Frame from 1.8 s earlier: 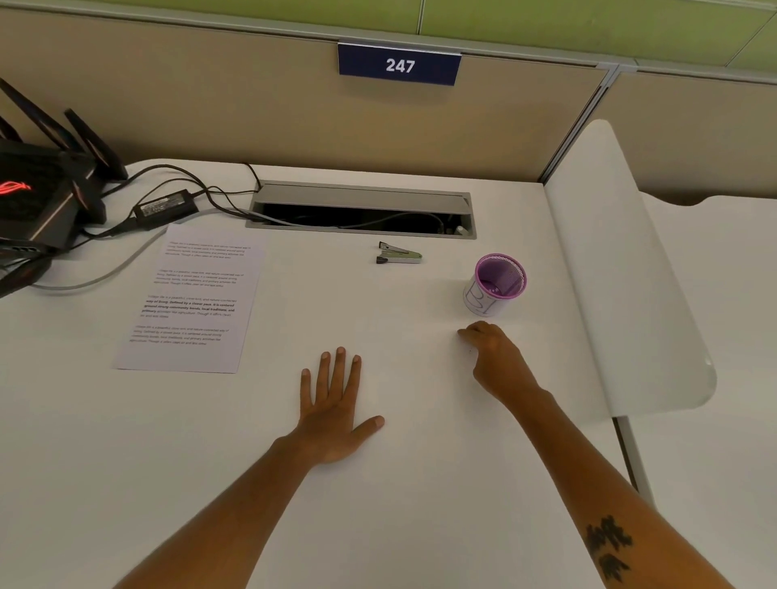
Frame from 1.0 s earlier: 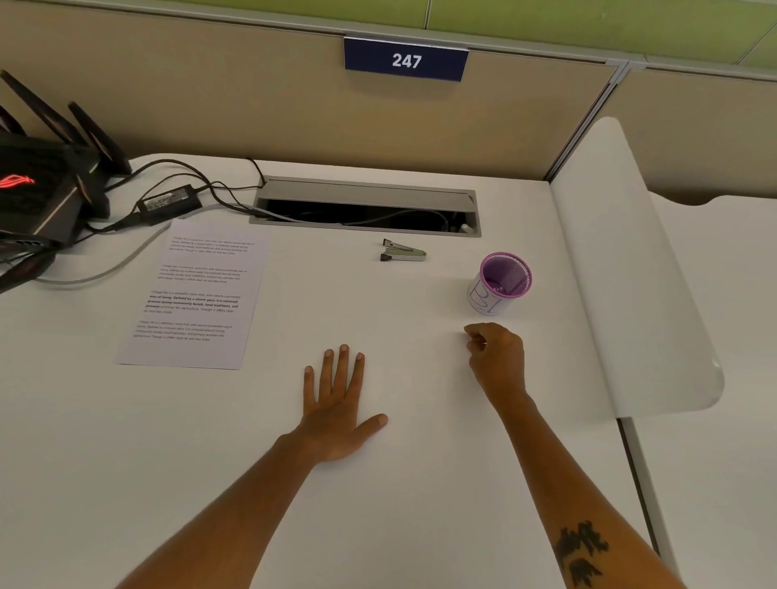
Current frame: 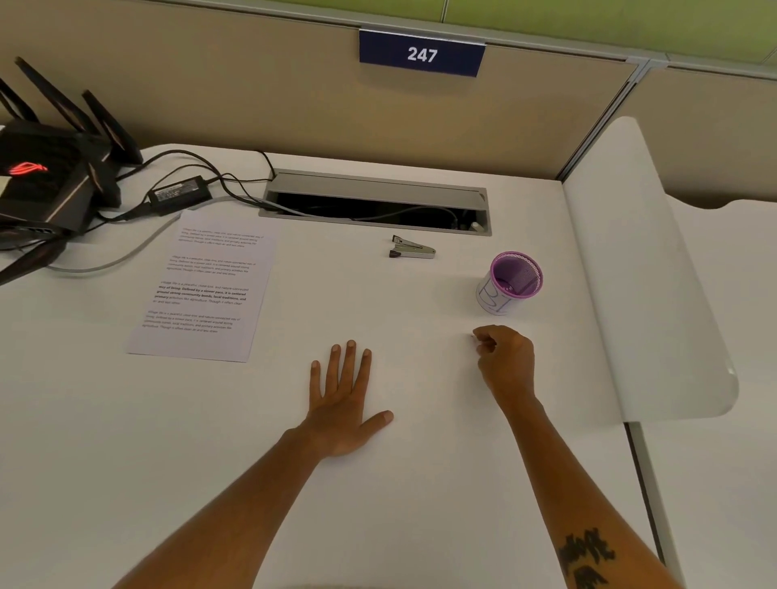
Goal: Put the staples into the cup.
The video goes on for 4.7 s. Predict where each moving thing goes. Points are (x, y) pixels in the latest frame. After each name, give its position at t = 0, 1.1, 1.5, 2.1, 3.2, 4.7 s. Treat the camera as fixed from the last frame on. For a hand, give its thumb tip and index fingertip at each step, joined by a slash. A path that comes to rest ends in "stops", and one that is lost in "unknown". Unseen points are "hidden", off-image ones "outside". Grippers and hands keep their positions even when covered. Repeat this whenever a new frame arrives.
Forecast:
small metal staple: (474, 334) (475, 333) (470, 332) (463, 340) hidden (528, 273)
right hand: (487, 348)/(478, 334) (487, 339)/(483, 328) (483, 341)/(477, 330) (467, 339)/(467, 337) (488, 355)/(475, 347) (539, 274)/(532, 271)

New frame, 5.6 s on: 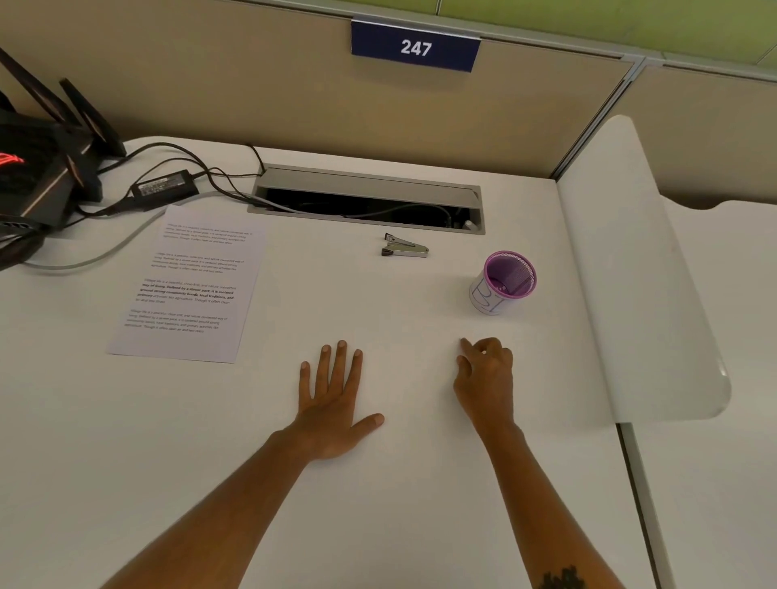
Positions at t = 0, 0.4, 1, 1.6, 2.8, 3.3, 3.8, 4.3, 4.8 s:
small metal staple: (461, 344) (458, 344) (461, 336) (454, 338) hidden hidden (522, 270) hidden hidden
right hand: (467, 363)/(466, 344) (467, 354)/(463, 342) (467, 338)/(464, 332) (459, 339)/(459, 335) (473, 351)/(464, 342) (524, 274)/(524, 264) (530, 273)/(524, 268) (468, 344)/(471, 332) (465, 351)/(465, 337)

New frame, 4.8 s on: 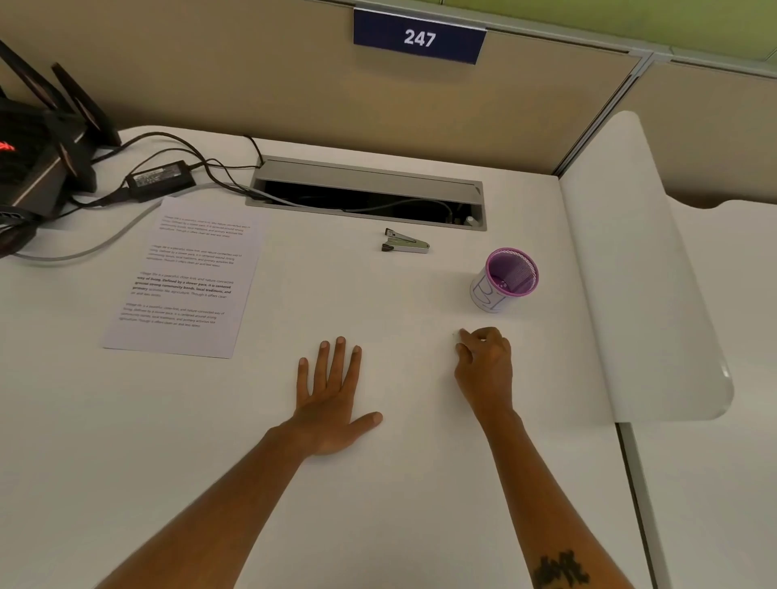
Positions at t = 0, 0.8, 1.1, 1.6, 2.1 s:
right hand: (465, 349)/(465, 335) (455, 335)/(455, 329) (459, 335)/(455, 336) (465, 346)/(457, 338) (520, 284)/(514, 282)

